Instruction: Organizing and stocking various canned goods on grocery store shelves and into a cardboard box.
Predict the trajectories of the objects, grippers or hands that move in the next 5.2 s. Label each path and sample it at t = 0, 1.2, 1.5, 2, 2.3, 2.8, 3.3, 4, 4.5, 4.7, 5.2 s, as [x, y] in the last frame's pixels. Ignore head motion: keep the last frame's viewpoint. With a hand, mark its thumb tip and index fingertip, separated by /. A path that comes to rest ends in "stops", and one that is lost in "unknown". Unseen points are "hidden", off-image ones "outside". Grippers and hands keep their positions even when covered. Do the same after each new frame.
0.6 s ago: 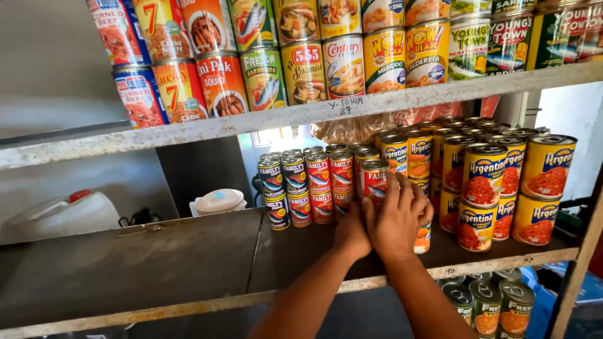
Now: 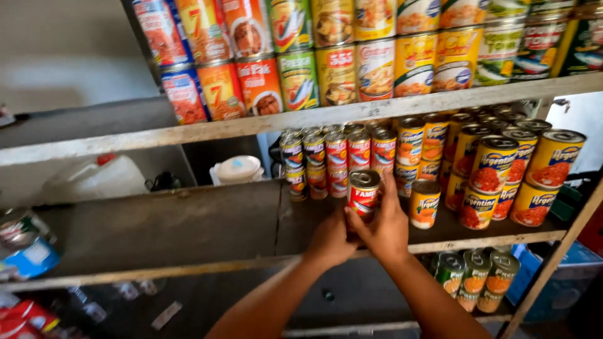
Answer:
red Family's sardine can: [364, 193] outside outside outside hidden hidden hidden hidden hidden hidden hidden
red Family's sardine can: [356, 229] outside outside outside outside hidden hidden hidden hidden hidden hidden
black and yellow Family's sardine can: [292, 155] [292, 155] [292, 155] [292, 155] [292, 155] [292, 155] [292, 155] [292, 155] [291, 147] [296, 160] [267, 212]
black and yellow Family's sardine can: [297, 185] [297, 185] [297, 185] [297, 185] [297, 185] [297, 185] [297, 185] [297, 171] [299, 179] [307, 195] [298, 227]
left hand: [366, 235]/[354, 203] outside outside outside outside outside [317, 239]/[315, 225] [308, 170]/[291, 156] [306, 173]/[289, 162] [312, 186]/[291, 167] [310, 240]/[290, 202]
right hand: [347, 209]/[389, 170] outside outside outside outside outside [344, 237]/[347, 231] [326, 185]/[327, 174] [322, 184]/[331, 173] [317, 187]/[335, 155] [294, 214]/[315, 177]

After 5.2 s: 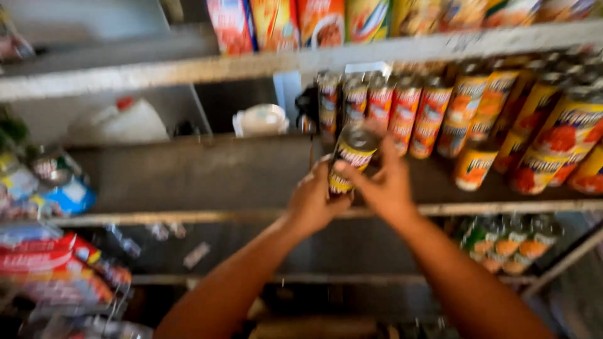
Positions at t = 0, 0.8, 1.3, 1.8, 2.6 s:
black and yellow Family's sardine can: [355, 151] outside outside hidden hidden
black and yellow Family's sardine can: [341, 183] outside outside outside hidden
left hand: [351, 198]/[331, 157] outside outside outside outside
right hand: [340, 168]/[366, 129] outside outside outside outside

